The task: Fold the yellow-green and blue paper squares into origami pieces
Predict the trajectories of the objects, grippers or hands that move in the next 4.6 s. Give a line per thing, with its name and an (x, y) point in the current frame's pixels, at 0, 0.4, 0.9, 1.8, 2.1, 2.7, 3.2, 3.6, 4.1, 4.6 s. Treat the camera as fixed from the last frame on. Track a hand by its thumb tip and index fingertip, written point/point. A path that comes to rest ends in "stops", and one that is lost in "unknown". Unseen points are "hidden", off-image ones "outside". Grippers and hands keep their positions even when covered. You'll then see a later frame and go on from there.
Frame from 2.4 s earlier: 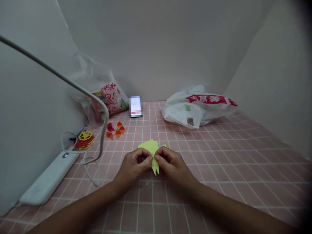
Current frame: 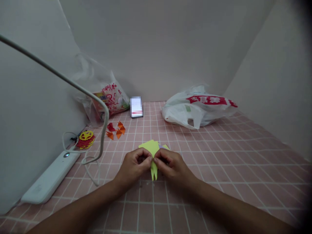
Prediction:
yellow-green folded origami paper: (154, 168) (154, 168) (154, 167) (154, 167) (154, 168) (155, 166) (155, 167) (154, 167) (153, 165) (151, 157)
left hand: (153, 158)/(152, 161) (153, 159)/(152, 161) (153, 158)/(152, 160) (154, 158)/(152, 161) (154, 158)/(153, 162) (152, 152)/(153, 157) (155, 155)/(153, 160) (155, 156)/(152, 161) (154, 155)/(151, 158) (145, 151)/(143, 152)
right hand: (155, 158)/(158, 166) (154, 158)/(158, 166) (154, 159)/(157, 165) (152, 158)/(157, 163) (153, 159)/(158, 165) (154, 158)/(158, 163) (154, 158)/(157, 163) (154, 159)/(157, 164) (153, 159)/(156, 162) (154, 155)/(159, 157)

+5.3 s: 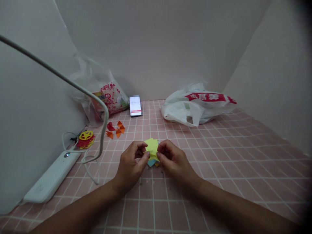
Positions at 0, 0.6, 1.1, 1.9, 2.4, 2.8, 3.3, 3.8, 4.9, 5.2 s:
left hand: (148, 153)/(147, 148) (149, 154)/(149, 157) (148, 152)/(146, 154) (152, 158)/(151, 160) (151, 158)/(153, 159) (153, 157)/(152, 157) (153, 154)/(151, 155) (153, 154)/(153, 155) (148, 154)/(150, 155) (147, 154)/(151, 157)
right hand: (157, 154)/(159, 155) (155, 154)/(156, 156) (159, 148)/(157, 151) (156, 151)/(158, 157) (155, 151)/(157, 156) (153, 152)/(157, 158) (154, 153)/(156, 158) (154, 154)/(155, 156) (155, 155)/(156, 151) (158, 147)/(159, 151)

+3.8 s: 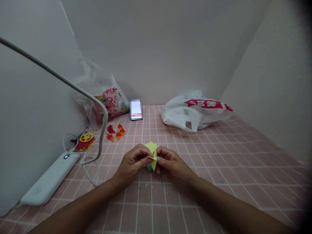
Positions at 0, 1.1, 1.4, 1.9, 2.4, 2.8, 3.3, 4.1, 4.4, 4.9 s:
yellow-green folded origami paper: (154, 161) (152, 157) (154, 157) (155, 154) (152, 159) (152, 160) (153, 161) (153, 163) stops
right hand: (154, 158)/(154, 159) (154, 159)/(155, 155) (158, 151)/(158, 155) (157, 152)/(161, 160) (152, 159)/(156, 160) (153, 159)/(156, 158) (153, 158)/(157, 160) (152, 159)/(156, 159) (153, 160)/(155, 157) (153, 162)/(157, 158)

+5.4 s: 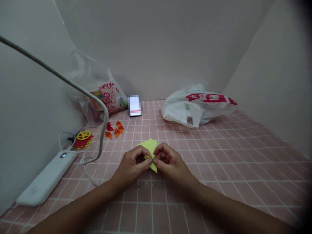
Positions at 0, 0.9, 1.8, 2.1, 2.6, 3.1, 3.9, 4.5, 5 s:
yellow-green folded origami paper: (153, 163) (151, 163) (151, 162) (152, 158) (152, 159) (152, 158) (155, 155) (154, 155) (153, 156)
left hand: (152, 159)/(151, 161) (152, 155)/(150, 157) (152, 153)/(150, 155) (154, 158)/(151, 156) (151, 157)/(148, 156) (148, 154)/(148, 154) (157, 162)/(151, 155) (152, 154)/(146, 153) (152, 156)/(152, 159)
right hand: (152, 160)/(156, 155) (151, 159)/(155, 161) (151, 159)/(155, 161) (152, 157)/(156, 157) (154, 159)/(157, 159) (157, 160)/(156, 165) (157, 152)/(160, 156) (155, 154)/(160, 157) (154, 154)/(157, 160)

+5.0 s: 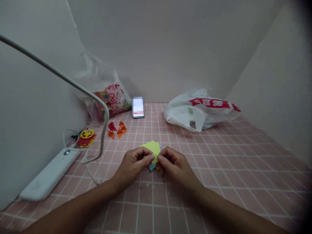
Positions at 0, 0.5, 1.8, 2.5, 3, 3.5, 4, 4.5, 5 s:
yellow-green folded origami paper: (156, 158) (156, 160) (154, 159) (156, 164) (155, 165) (154, 164) (153, 158) (155, 158) (156, 157)
left hand: (155, 157)/(154, 160) (157, 161)/(156, 164) (152, 150)/(152, 158) (154, 155)/(155, 160) (154, 155)/(153, 161) (153, 155)/(150, 160) (151, 151)/(149, 156) (154, 155)/(150, 162) (154, 154)/(149, 162)
right hand: (157, 156)/(160, 162) (159, 156)/(161, 164) (156, 157)/(159, 164) (156, 158)/(159, 163) (157, 159)/(159, 165) (154, 160)/(155, 167) (156, 158)/(159, 162) (158, 153)/(160, 157) (160, 148)/(165, 158)

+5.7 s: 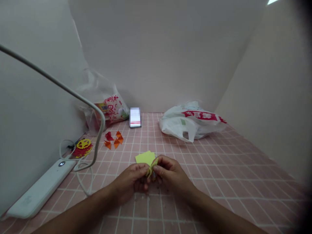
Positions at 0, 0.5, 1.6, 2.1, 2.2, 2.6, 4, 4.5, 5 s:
yellow-green folded origami paper: (152, 169) (150, 166) (148, 168) (145, 158) (144, 156) (141, 152) (149, 173) (149, 176) (149, 176)
left hand: (151, 165)/(150, 175) (151, 166)/(145, 169) (147, 165)/(147, 164) (143, 156)/(141, 158) (143, 156)/(140, 158) (139, 153)/(138, 155) (150, 168)/(147, 176) (151, 170)/(148, 177) (151, 171)/(149, 177)

